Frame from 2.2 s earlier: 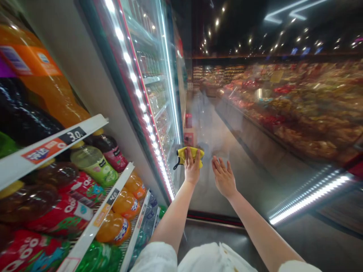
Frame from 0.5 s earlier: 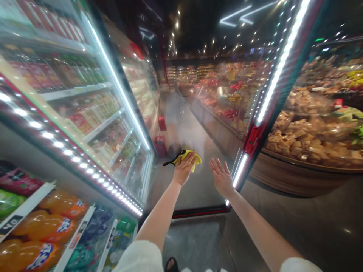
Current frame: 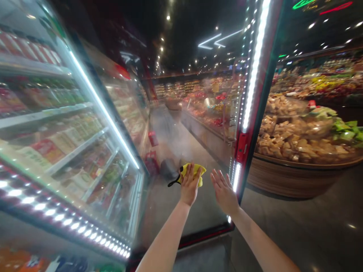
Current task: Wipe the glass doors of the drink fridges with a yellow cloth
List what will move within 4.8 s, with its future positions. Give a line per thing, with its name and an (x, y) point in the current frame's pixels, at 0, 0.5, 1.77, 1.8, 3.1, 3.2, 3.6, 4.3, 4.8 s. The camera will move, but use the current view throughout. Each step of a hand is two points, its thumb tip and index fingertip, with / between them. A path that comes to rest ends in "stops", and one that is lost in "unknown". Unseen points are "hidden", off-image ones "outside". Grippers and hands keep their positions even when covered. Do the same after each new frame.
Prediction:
yellow cloth with black loop: (192, 174) (204, 169) (222, 173) (222, 175) (185, 194) (183, 189) (171, 196) (157, 205) (148, 205)
left hand: (196, 179)/(202, 169) (206, 176)/(213, 169) (227, 178)/(233, 173) (227, 180)/(233, 176) (187, 199)/(195, 194) (184, 198)/(192, 192) (173, 205)/(180, 198) (160, 210)/(167, 204) (150, 213)/(155, 205)
right hand: (219, 188)/(209, 174) (228, 186)/(220, 173) (243, 188)/(234, 178) (243, 189)/(234, 179) (211, 199)/(203, 189) (208, 201)/(200, 190) (197, 205)/(189, 195) (180, 208)/(172, 198) (171, 214)/(161, 209)

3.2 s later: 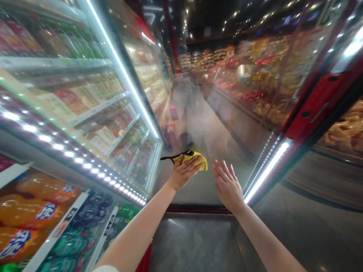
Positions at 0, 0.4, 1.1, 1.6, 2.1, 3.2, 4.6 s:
yellow cloth with black loop: (191, 161) (177, 165) (162, 171) (153, 168) (135, 171) (117, 166) (147, 172)
left hand: (191, 170)/(201, 166) (178, 174)/(186, 170) (164, 176)/(171, 172) (155, 177)/(160, 170) (142, 173)/(141, 167) (123, 170)/(122, 161) (149, 175)/(150, 170)
right hand: (219, 180)/(212, 165) (205, 181)/(197, 168) (185, 180)/(175, 167) (174, 183)/(162, 176) (164, 175)/(151, 173) (143, 171)/(133, 166) (174, 174)/(162, 170)

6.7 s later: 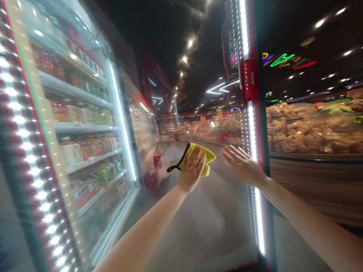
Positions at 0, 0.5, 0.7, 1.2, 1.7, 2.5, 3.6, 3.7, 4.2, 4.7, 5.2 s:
yellow cloth with black loop: (198, 158) (215, 151) (228, 142) (237, 154) (239, 187) (206, 171) (185, 189) (178, 180) (157, 185) (143, 187) (114, 197)
left hand: (199, 166)/(206, 154) (219, 159)/(227, 148) (230, 152)/(237, 141) (240, 161)/(250, 152) (240, 186)/(250, 182) (210, 180)/(217, 169) (183, 196)/(191, 186) (177, 189)/(184, 178) (156, 196)/(163, 183) (145, 199)/(151, 185) (122, 209)/(122, 191)
right hand: (234, 163)/(221, 154) (252, 163)/(239, 158) (260, 164)/(247, 158) (267, 164)/(253, 157) (266, 179)/(251, 167) (246, 184)/(235, 168) (209, 192)/(198, 178) (206, 192)/(195, 179) (191, 197)/(176, 186) (182, 197)/(167, 188) (171, 206)/(154, 198)

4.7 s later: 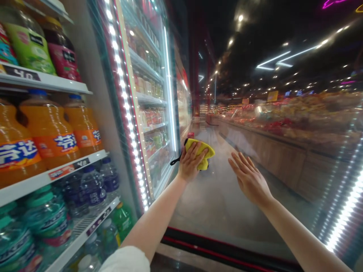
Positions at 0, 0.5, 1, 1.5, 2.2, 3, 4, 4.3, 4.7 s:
yellow cloth with black loop: (199, 153) (174, 155) (163, 163) (158, 167) (157, 170) (172, 189) (202, 193) (203, 188) (226, 184)
left hand: (199, 163)/(206, 153) (179, 165)/(181, 151) (169, 172)/(168, 157) (161, 175)/(164, 160) (161, 177)/(161, 163) (176, 193)/(177, 181) (207, 199)/(213, 192) (205, 193)/(211, 184) (229, 191)/(238, 183)
right hand: (239, 172)/(229, 159) (227, 176)/(215, 164) (215, 180)/(201, 169) (192, 180)/(179, 171) (177, 182)/(168, 175) (201, 196)/(191, 187) (239, 211)/(227, 199) (244, 210)/(232, 199) (255, 214)/(244, 201)

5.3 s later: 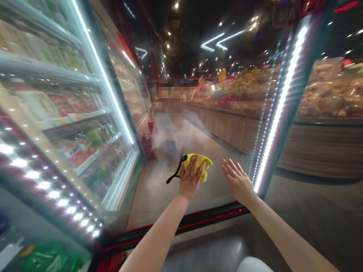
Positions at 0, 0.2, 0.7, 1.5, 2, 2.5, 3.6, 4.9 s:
yellow cloth with black loop: (195, 166) (194, 164) (206, 160) (230, 154) (239, 154) (237, 146) (201, 170) (149, 189)
left hand: (198, 172)/(204, 163) (197, 169)/(201, 166) (204, 165)/(216, 156) (230, 156)/(241, 149) (239, 156)/(249, 150) (237, 154)/(245, 151) (200, 173)/(208, 166) (153, 197)/(153, 184)
right hand: (230, 177)/(220, 167) (231, 176)/(221, 163) (231, 166)/(228, 151) (245, 164)/(246, 150) (255, 164)/(251, 150) (254, 164)/(249, 150) (225, 169)/(219, 155) (195, 183)/(187, 174)

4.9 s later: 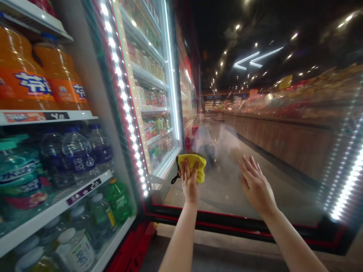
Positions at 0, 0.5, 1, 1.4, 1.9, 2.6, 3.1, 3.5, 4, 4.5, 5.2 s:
yellow cloth with black loop: (192, 167) (189, 166) (176, 168) (164, 167) (164, 173) (176, 190) (191, 184) (216, 186) (235, 193) (247, 195) (277, 173)
left hand: (192, 177)/(197, 163) (190, 179)/(193, 162) (178, 177)/(177, 162) (170, 173)/(163, 161) (170, 181)/(161, 172) (183, 190)/(174, 180) (198, 187)/(194, 176) (216, 191)/(219, 179) (231, 196)/(241, 188) (241, 198)/(257, 191) (273, 180)/(293, 177)
right hand: (243, 175)/(236, 159) (231, 176)/(224, 161) (208, 189)/(198, 175) (194, 189)/(180, 177) (193, 191)/(180, 179) (222, 192)/(209, 178) (241, 191)/(229, 179) (255, 193)/(242, 180) (274, 191)/(261, 175) (289, 200)/(272, 184) (323, 211)/(305, 190)

